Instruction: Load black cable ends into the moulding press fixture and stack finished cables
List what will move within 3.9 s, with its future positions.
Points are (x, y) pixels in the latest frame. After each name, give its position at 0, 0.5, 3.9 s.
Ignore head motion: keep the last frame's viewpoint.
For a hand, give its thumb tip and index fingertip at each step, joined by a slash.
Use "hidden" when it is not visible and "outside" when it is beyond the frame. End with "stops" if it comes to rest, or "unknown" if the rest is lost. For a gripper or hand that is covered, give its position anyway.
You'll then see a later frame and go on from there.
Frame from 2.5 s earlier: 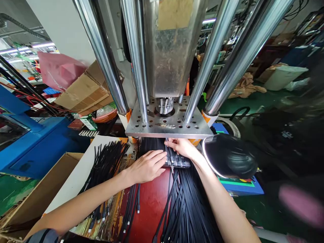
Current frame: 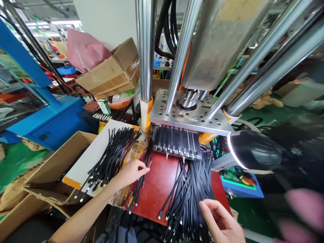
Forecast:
pair of black flat cables: (173, 191) (175, 195) (194, 145)
left hand: (149, 167)/(143, 175) (172, 215)/(161, 222) (197, 151)/(194, 139)
right hand: (200, 205)/(200, 210) (161, 235)/(160, 232) (199, 138)/(192, 133)

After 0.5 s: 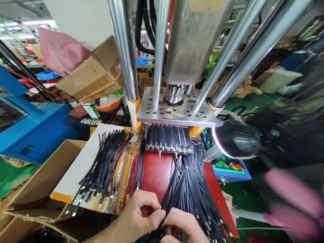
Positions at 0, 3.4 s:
pair of black flat cables: (170, 192) (185, 140)
left hand: (167, 214)/(157, 223) (187, 145)/(184, 134)
right hand: (158, 236)/(158, 232) (188, 133)/(182, 128)

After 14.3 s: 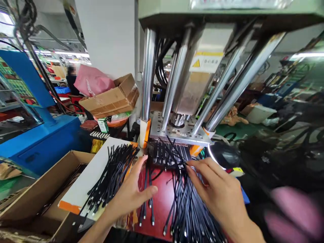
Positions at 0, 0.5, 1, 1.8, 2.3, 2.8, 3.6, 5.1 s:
bunch of finished black cables: (173, 157) (172, 224) outside (121, 167) (118, 169) stops
pair of black flat cables: hidden hidden hidden hidden (151, 208) (171, 217) (162, 214) (167, 202)
left hand: (153, 191)/(147, 163) outside outside (100, 198)/(104, 187) (137, 229)/(142, 215) (148, 210)/(154, 222) (159, 222)/outside (168, 189)/(172, 192)
right hand: (189, 172)/(185, 169) (210, 198)/(204, 197) unknown

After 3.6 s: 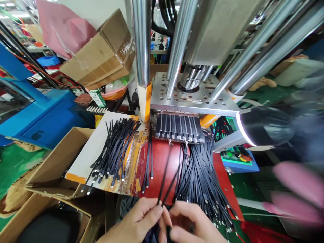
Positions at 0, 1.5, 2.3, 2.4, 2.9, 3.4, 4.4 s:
pair of black flat cables: (165, 189) (172, 180) (159, 163) (166, 148) (163, 124) (161, 125) (166, 125)
left hand: (160, 201)/(170, 222) (172, 170)/(178, 171) (167, 130)/(168, 131) (165, 124)/(165, 124) (156, 137)/(163, 133) (163, 144)/(165, 134) (166, 144)/(166, 129)
right hand: (166, 218)/(163, 208) (176, 188)/(170, 188) (156, 187)/(160, 196) (162, 162)/(172, 171) (160, 118)/(166, 123) (162, 119)/(164, 119) (176, 131)/(166, 125)

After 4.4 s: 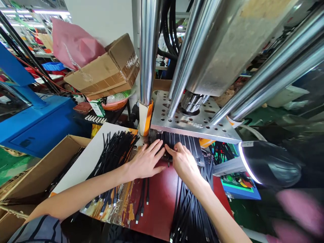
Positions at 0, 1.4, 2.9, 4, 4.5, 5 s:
pair of black flat cables: hidden (154, 198) (166, 206) (163, 193) (173, 146) (173, 147)
left hand: (164, 165)/(165, 147) (157, 193)/(162, 191) (161, 202)/(164, 191) (173, 158)/(171, 165) (162, 140)/(162, 131) (165, 160)/(172, 154)
right hand: (175, 151)/(165, 143) (172, 215)/(174, 221) (160, 211)/(160, 223) (159, 220)/(165, 231) (171, 140)/(178, 147) (171, 137)/(176, 145)

